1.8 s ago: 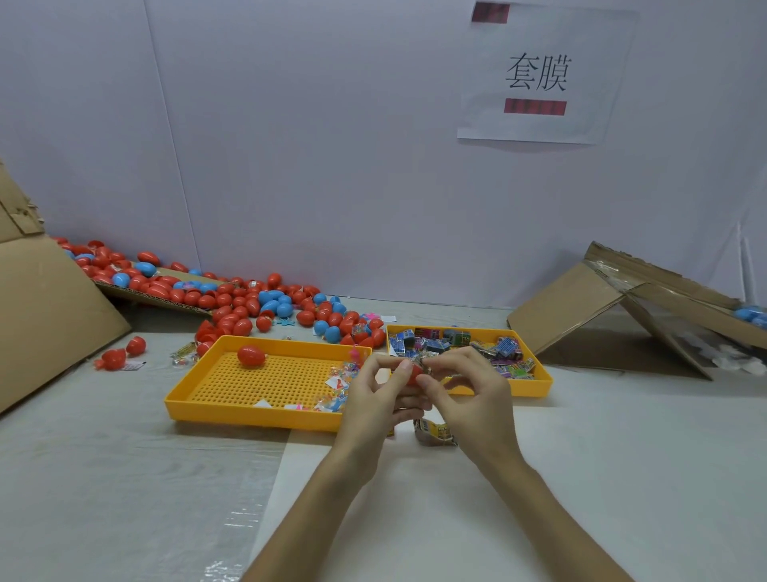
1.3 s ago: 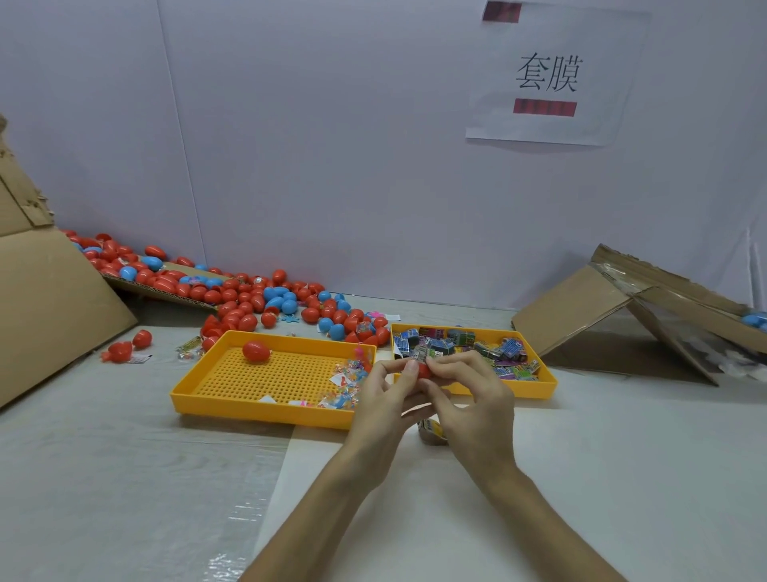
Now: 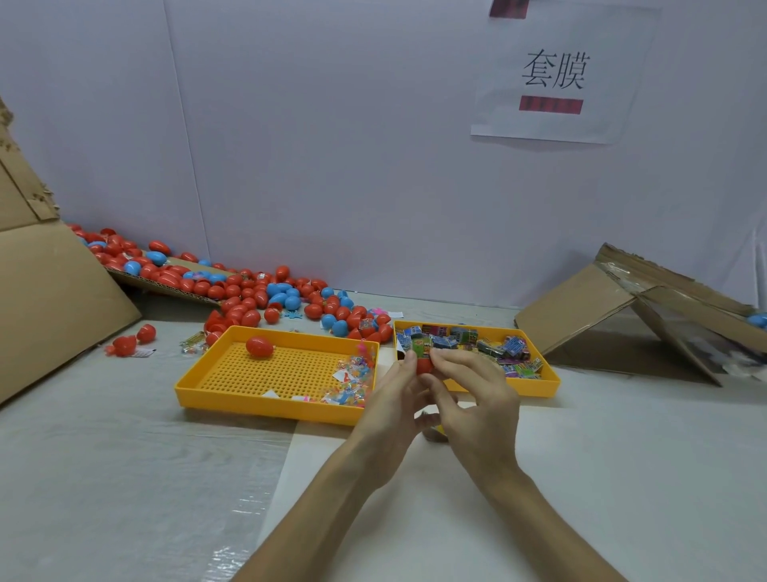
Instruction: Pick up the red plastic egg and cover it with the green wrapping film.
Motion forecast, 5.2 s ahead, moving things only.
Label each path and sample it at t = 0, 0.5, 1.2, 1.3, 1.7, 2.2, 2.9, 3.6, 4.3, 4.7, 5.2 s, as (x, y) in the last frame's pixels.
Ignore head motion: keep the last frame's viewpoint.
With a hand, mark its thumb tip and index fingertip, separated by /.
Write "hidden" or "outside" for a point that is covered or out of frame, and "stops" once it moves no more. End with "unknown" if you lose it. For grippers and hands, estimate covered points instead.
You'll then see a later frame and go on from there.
red plastic egg: (424, 364) (421, 358) (432, 357) (437, 355) (432, 358) (427, 363) (421, 374) (433, 366) (433, 367) (400, 363) (427, 363)
green wrapping film: (421, 348) (418, 346) (428, 350) (432, 347) (424, 348) (425, 355) (422, 361) (432, 356) (432, 359) (400, 364) (423, 363)
left hand: (412, 349)/(440, 356) (406, 350)/(448, 349) (425, 351)/(453, 359) (421, 349)/(443, 358) (418, 352)/(423, 335) (417, 351)/(426, 341) (416, 350)/(421, 349) (442, 374)/(430, 346) (441, 376)/(432, 351) (425, 364)/(393, 351) (414, 351)/(422, 353)
right hand: (429, 374)/(432, 353) (426, 373)/(433, 341) (428, 372)/(434, 337) (430, 367)/(438, 335) (429, 366)/(436, 332) (427, 376)/(438, 343) (435, 369)/(431, 362) (451, 364)/(448, 366) (449, 372)/(449, 376) (432, 388)/(427, 354) (428, 373)/(426, 347)

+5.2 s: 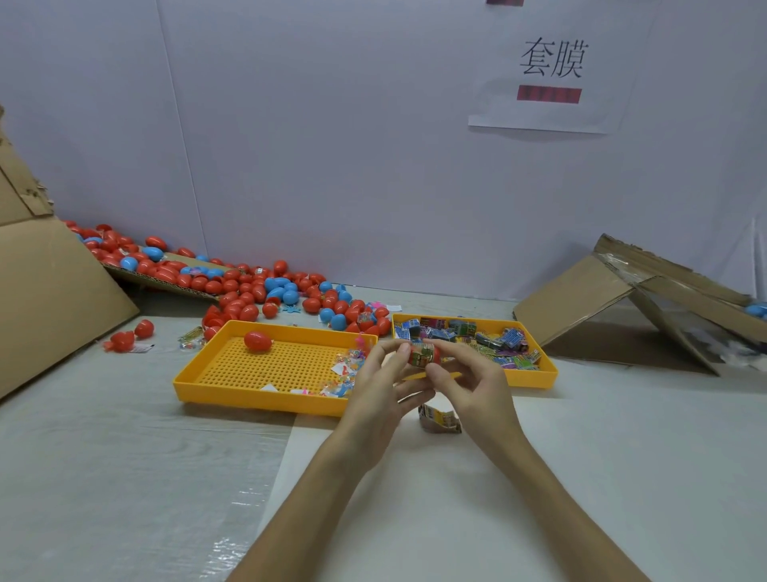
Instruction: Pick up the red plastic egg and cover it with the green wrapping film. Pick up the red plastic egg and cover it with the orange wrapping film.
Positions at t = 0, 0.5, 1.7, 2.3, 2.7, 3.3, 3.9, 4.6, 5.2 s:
red plastic egg: (425, 355) (447, 334) hidden hidden hidden hidden hidden hidden hidden
green wrapping film: (421, 355) (454, 337) hidden hidden hidden hidden hidden hidden hidden
bundle of colorful wrapping films: (439, 420) (439, 420) (436, 388) (432, 369) (431, 369) (427, 368) (430, 363) (400, 345) (435, 381)
left hand: (412, 343)/(420, 346) (409, 343)/(419, 344) (441, 391)/(434, 361) (421, 363)/(422, 335) (420, 364)/(427, 353) (418, 361)/(424, 355) (419, 356)/(425, 354) (396, 346)/(398, 337) (430, 385)/(436, 361)
right hand: (426, 365)/(423, 339) (457, 345)/(450, 330) (451, 402)/(424, 382) (446, 375)/(440, 355) (439, 384)/(445, 374) (448, 370)/(439, 363) (455, 362)/(450, 357) (528, 332)/(527, 329) (505, 373)/(498, 371)

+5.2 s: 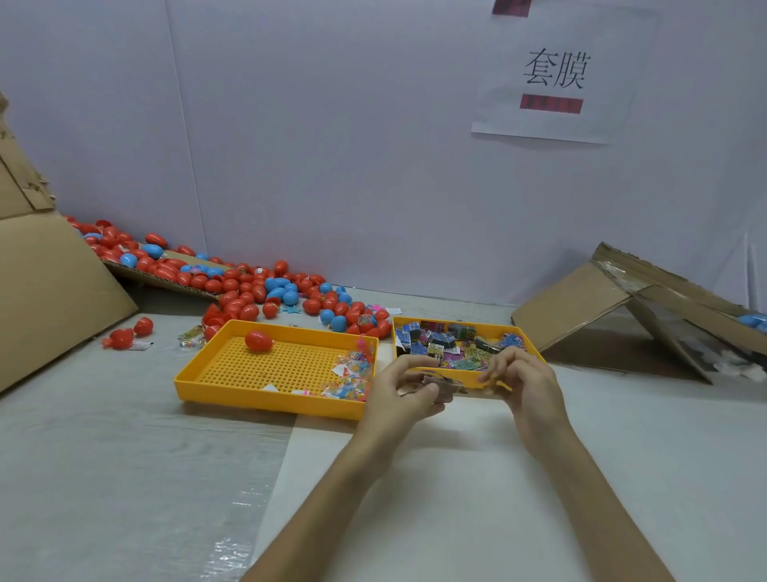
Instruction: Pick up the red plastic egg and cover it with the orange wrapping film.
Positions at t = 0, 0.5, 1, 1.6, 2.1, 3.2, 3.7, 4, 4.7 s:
bundle of colorful wrapping films: (439, 384) (434, 370) (425, 365) (428, 366) (431, 367) (427, 365) (426, 373) (430, 372) (436, 370)
left hand: (432, 388)/(438, 364) (429, 370)/(426, 361) (425, 372)/(415, 354) (429, 382)/(419, 355) (430, 389)/(420, 352) (429, 385)/(418, 361) (428, 385)/(427, 363) (425, 387)/(426, 357) (420, 350)/(421, 353)
right hand: (505, 377)/(499, 375) (457, 369)/(467, 375) (447, 369)/(458, 372) (444, 370)/(448, 371) (444, 375)/(449, 376) (455, 362)/(456, 358) (440, 374)/(448, 366) (442, 371)/(440, 374) (452, 362)/(453, 369)

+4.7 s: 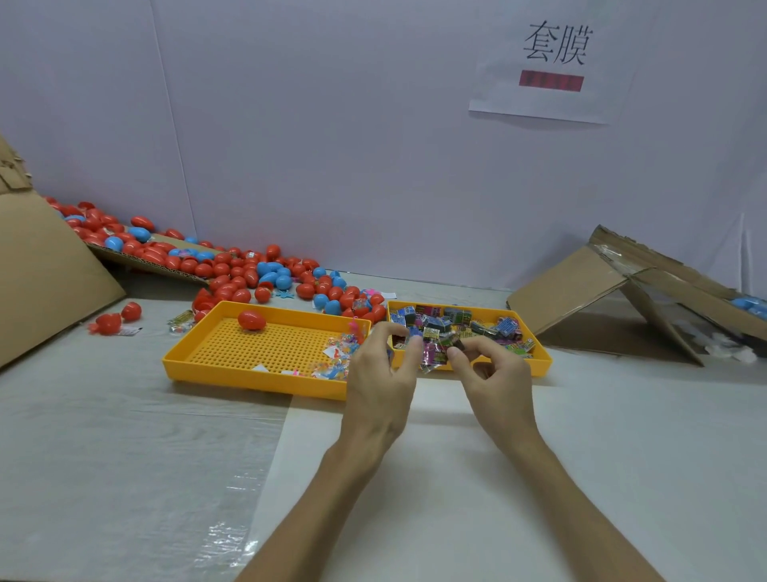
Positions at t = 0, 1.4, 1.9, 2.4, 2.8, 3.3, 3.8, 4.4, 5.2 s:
bundle of colorful wrapping films: (433, 353) (448, 363) (449, 392) stops
left hand: (416, 333)/(417, 336) (445, 370)/(448, 349) (460, 380)/(454, 365) (458, 366)/(449, 343) (445, 354)/(442, 334) (448, 345)/(450, 347) (431, 348)/(441, 352) (435, 352)/(440, 362) (438, 348)/(445, 370)
right hand: (448, 345)/(450, 353) (467, 347)/(465, 359) (476, 358)/(461, 334) (457, 339)/(448, 316) (459, 341)/(454, 322) (456, 357)/(461, 328) (452, 354)/(461, 326) (453, 352)/(459, 328) (459, 352)/(460, 339)

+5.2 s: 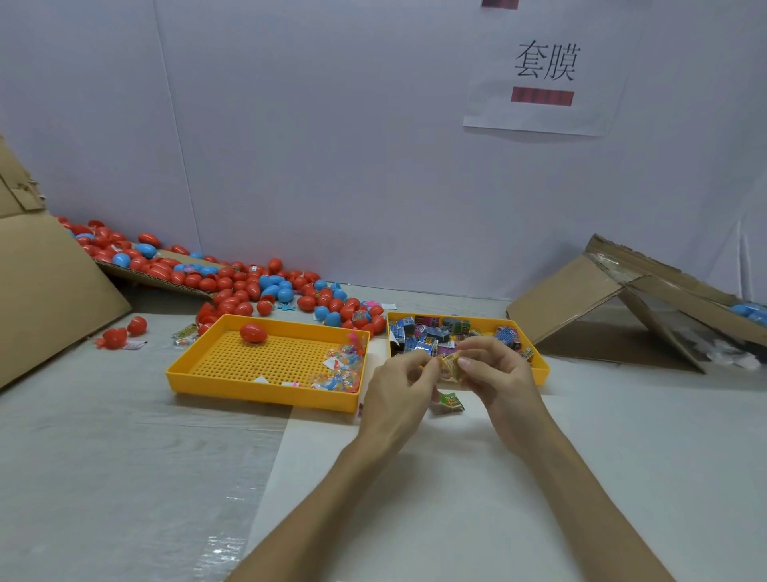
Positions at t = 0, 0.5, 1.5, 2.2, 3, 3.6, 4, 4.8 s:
red plastic egg: (253, 334) (253, 334) (383, 318) (437, 365) (430, 366) (426, 364) stops
orange wrapping film: (449, 366) (446, 357) (447, 360) (451, 367) (445, 367) (437, 367) stops
left hand: (435, 358)/(441, 379) (426, 343)/(431, 349) (384, 323)/(387, 304) (433, 363)/(438, 340) (434, 364)/(435, 338) (430, 361)/(427, 355) (431, 366)/(431, 351) (434, 368)/(424, 356)
right hand: (455, 362)/(455, 349) (462, 364)/(453, 340) (481, 345)/(454, 331) (485, 339)/(457, 337) (465, 357)/(452, 336) (441, 377)/(442, 357) (439, 368)/(440, 356) (431, 372)/(433, 361)

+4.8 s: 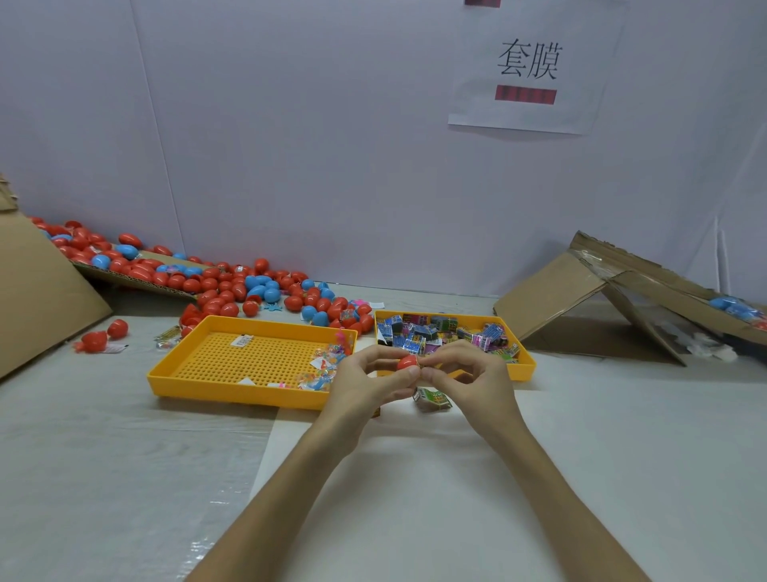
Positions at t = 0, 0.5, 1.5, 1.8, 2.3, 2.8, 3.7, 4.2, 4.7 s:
red plastic egg: (409, 365) (415, 370) (412, 368) (417, 362) (418, 370) (419, 366) (431, 372) (433, 374) (420, 359)
orange wrapping film: (419, 364) (426, 368) (413, 371) (409, 360) (410, 367) (411, 360) (431, 377) (433, 369) (424, 362)
left hand: (420, 366)/(411, 354) (414, 366)/(419, 357) (415, 353)/(415, 352) (407, 350)/(419, 351) (412, 360)/(425, 359) (410, 357)/(428, 356) (445, 392)/(429, 341) (444, 388)/(435, 345) (426, 363)/(429, 339)
right hand: (418, 370)/(419, 359) (414, 377)/(422, 339) (410, 383)/(415, 333) (409, 376)/(417, 340) (418, 359)/(418, 353) (431, 354)/(421, 351) (437, 349)/(425, 349) (444, 348)/(429, 352) (436, 352)/(424, 345)

